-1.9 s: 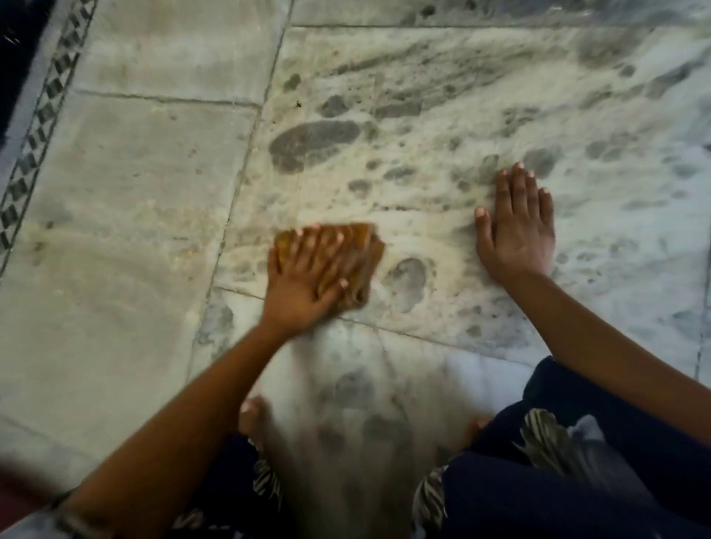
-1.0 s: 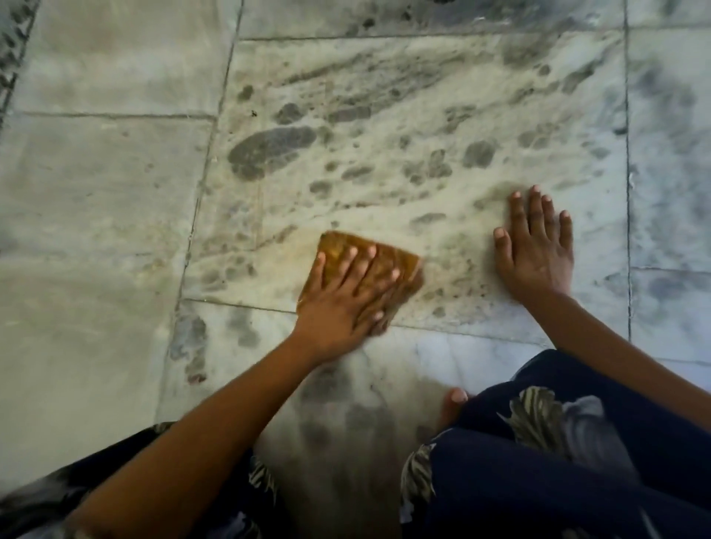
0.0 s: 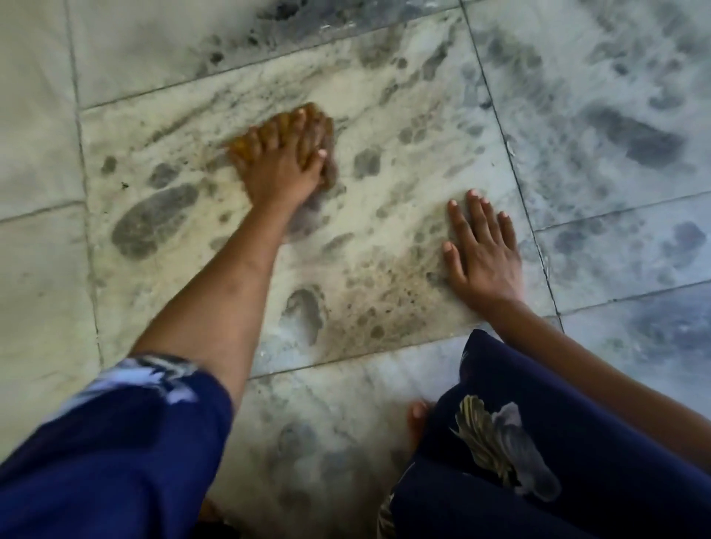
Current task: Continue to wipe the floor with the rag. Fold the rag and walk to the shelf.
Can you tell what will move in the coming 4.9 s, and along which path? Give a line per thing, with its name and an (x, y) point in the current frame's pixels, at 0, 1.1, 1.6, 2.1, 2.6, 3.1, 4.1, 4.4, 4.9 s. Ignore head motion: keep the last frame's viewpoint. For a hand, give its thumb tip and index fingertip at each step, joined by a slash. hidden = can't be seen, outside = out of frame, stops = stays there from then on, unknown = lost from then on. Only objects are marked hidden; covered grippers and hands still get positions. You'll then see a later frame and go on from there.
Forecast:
orange-brown patterned rag: (284, 144) (324, 310) (144, 166) (8, 43) outside hidden hidden hidden hidden
left hand: (322, 152)/(298, 116) (350, 323)/(341, 291) (79, 133)/(142, 122) outside outside unknown
right hand: (447, 242)/(454, 200) (440, 241)/(449, 196) (318, 167)/(325, 101) (38, 25)/outside outside unknown

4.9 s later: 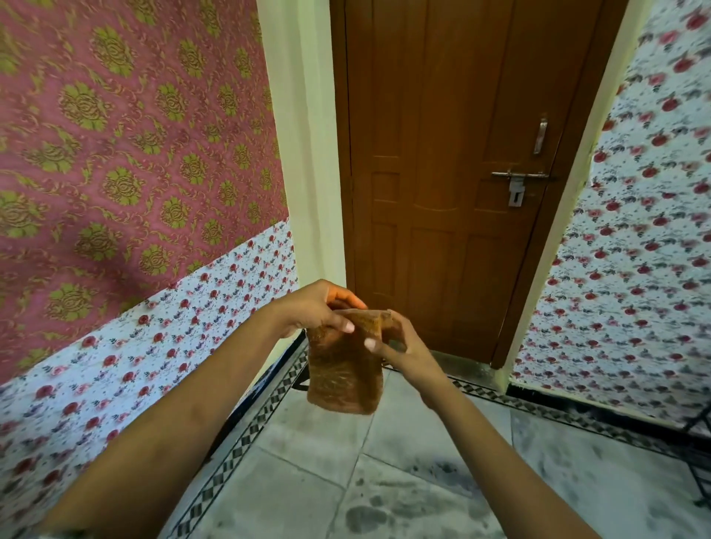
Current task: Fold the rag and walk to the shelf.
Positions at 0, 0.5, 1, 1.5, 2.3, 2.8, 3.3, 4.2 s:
orange-brown patterned rag: (347, 362) (355, 374) (361, 375) (360, 374) (363, 349) (334, 327) (369, 355) (347, 361)
left hand: (357, 329)/(368, 311) (351, 305)/(356, 295) (356, 311)/(365, 294) (357, 311)/(353, 305) (355, 299)/(346, 286) (352, 277)/(348, 270) (365, 314)/(366, 313) (334, 335)/(327, 337)
right hand: (362, 335)/(377, 312) (374, 302)/(361, 313) (367, 303)/(358, 313) (369, 305)/(353, 318) (363, 304)/(357, 300) (383, 328)/(367, 336) (397, 339)/(358, 335) (368, 338)/(361, 339)

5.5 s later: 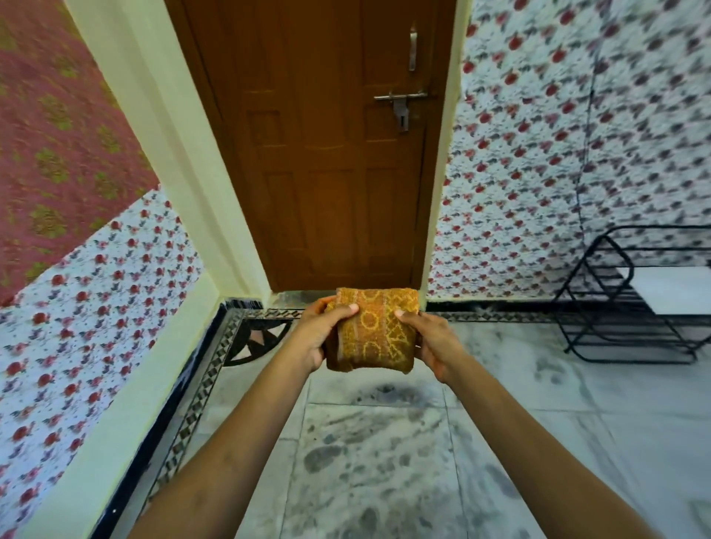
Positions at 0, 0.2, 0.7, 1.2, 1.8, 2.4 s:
orange-brown patterned rag: (374, 329) (442, 318) (568, 293) (656, 246) outside outside
left hand: (358, 306)/(346, 300) (430, 295)/(416, 291) (560, 273)/(538, 269) (649, 228)/(620, 230) outside outside
right hand: (394, 314)/(392, 312) (461, 300)/(458, 301) (587, 278)/(581, 280) (679, 233)/(673, 237) outside outside

